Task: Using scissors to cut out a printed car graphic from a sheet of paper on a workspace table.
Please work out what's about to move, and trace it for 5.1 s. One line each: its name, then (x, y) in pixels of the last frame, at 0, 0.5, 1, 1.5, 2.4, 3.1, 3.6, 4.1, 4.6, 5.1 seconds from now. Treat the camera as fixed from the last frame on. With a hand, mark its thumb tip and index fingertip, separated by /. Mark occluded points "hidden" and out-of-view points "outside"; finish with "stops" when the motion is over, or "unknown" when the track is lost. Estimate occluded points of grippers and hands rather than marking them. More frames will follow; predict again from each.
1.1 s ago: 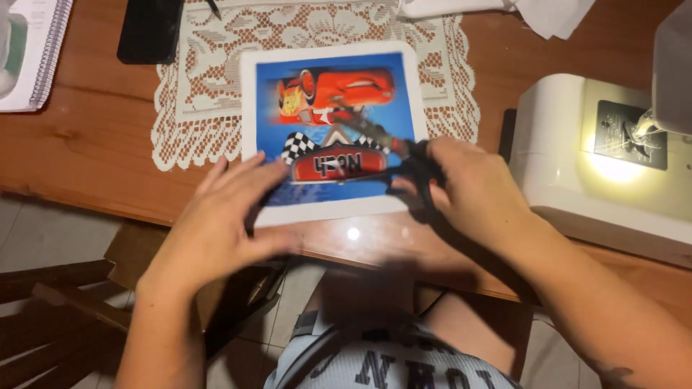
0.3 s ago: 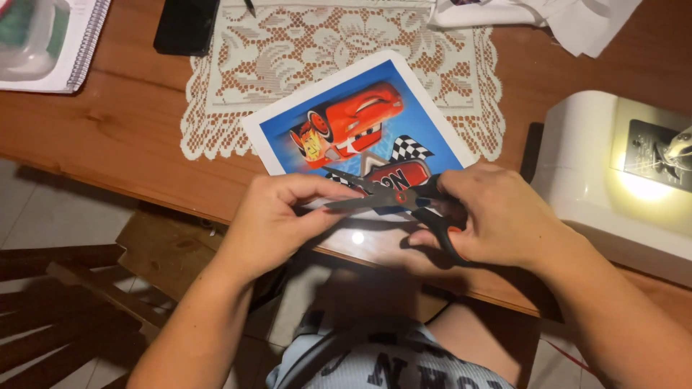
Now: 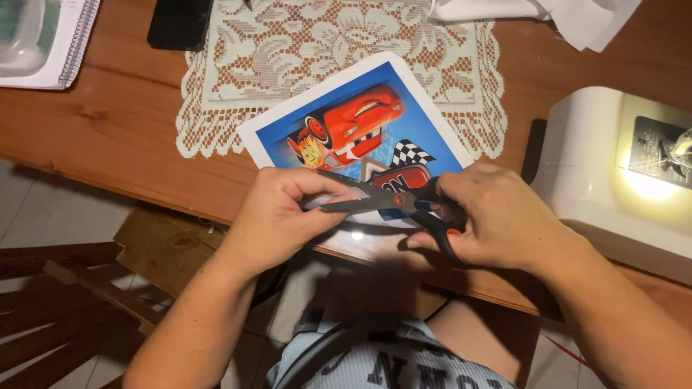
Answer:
printed red car graphic sheet: (353, 146) (355, 152) (350, 162) (347, 168) (345, 174) (362, 123) (357, 145) (351, 150) (351, 157) (343, 168)
black-handled scissors: (403, 200) (402, 203) (403, 208) (403, 213) (405, 205) (430, 168) (427, 162) (394, 208) (395, 211) (398, 213)
left hand: (345, 210)/(357, 197) (348, 212)/(360, 198) (349, 221)/(345, 216) (350, 228)/(342, 225) (361, 226)/(353, 227) (323, 193)/(321, 138) (341, 256)/(349, 244) (335, 224)/(345, 205) (356, 223)/(362, 212) (345, 229)/(349, 219)
right hand: (416, 247)/(455, 211) (418, 244)/(458, 215) (426, 243)/(471, 221) (431, 243)/(471, 223) (468, 221)/(480, 211) (452, 202)/(461, 171) (423, 199)/(455, 180) (412, 248)/(452, 212) (414, 247)/(449, 214) (422, 244)/(459, 224)

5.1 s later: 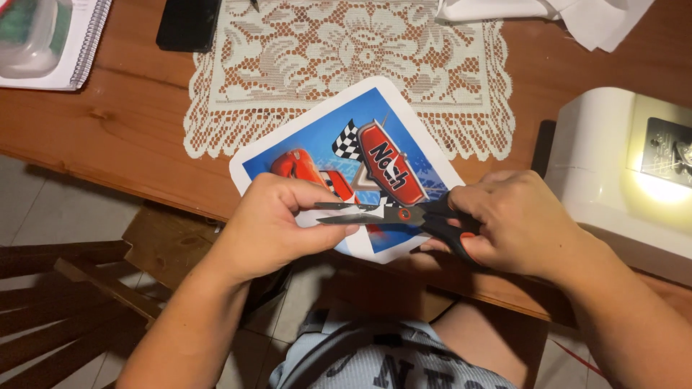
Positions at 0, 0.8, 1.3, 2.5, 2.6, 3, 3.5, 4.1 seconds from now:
printed red car graphic sheet: (351, 170) (348, 181) (346, 183) (352, 187) (359, 191) (360, 201) (321, 267) (411, 165)
black-handled scissors: (405, 215) (407, 216) (406, 218) (405, 294) (388, 324) (418, 361) (391, 229) (507, 84)
left hand: (353, 230)/(357, 221) (357, 226)/(351, 225) (358, 229)/(354, 227) (338, 190)/(335, 193) (334, 212)/(331, 211) (356, 158)/(345, 109) (239, 263)/(248, 200) (360, 134)/(354, 71)
right hand: (430, 246)/(468, 227) (430, 250)/(471, 230) (433, 248)/(472, 232) (448, 260)/(446, 272) (454, 295)/(467, 320) (487, 383)/(480, 335) (398, 274)/(414, 259) (555, 152)/(571, 118)

